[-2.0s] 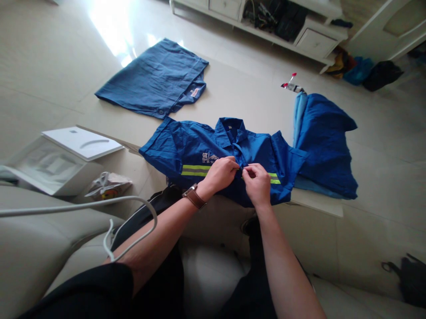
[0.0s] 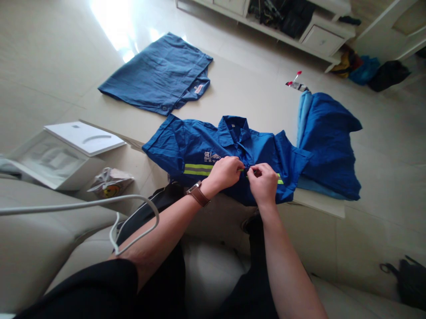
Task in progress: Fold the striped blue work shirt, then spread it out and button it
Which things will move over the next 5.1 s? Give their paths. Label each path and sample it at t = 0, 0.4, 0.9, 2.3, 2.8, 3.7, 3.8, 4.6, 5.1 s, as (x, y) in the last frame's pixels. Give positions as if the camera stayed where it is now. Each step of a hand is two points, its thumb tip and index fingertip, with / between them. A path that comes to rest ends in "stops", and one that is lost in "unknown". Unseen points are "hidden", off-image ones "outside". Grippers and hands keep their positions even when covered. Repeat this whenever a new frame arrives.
blue work shirt with yellow reflective stripes: (238, 163) (238, 162) (238, 163) (240, 165) (237, 167) (236, 174) stops
left hand: (237, 169)/(243, 171) (236, 169)/(241, 172) (238, 170)/(242, 174) (241, 169)/(244, 177) (239, 166)/(230, 164) (237, 168)/(237, 171) (237, 168)/(237, 172) stops

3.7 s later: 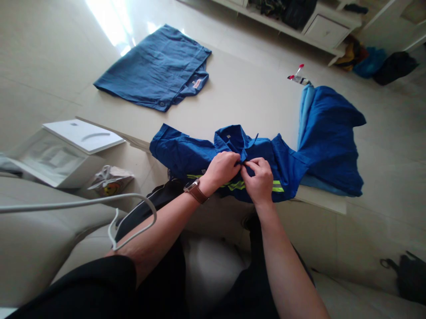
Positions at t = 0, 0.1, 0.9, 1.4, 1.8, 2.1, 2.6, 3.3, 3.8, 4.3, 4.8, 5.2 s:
left hand: (236, 164)/(236, 168) (237, 165)/(236, 169) (238, 164)/(237, 170) (235, 166)/(234, 171) (236, 166)/(234, 170) (237, 167)/(235, 172) (239, 167)/(237, 172) (240, 164)/(243, 165) (239, 163)/(243, 163) (241, 165)/(243, 168) (246, 178)/(246, 176) (203, 156)/(198, 146)
right hand: (243, 166)/(241, 166) (243, 166)/(241, 166) (247, 164)/(244, 167) (246, 165)/(243, 168) (244, 164)/(242, 166) (247, 163)/(247, 167) (248, 160)/(249, 163) (249, 161)/(251, 165) (247, 166)/(248, 168) (250, 164)/(251, 168) (256, 160)/(258, 164) (252, 159)/(253, 162)

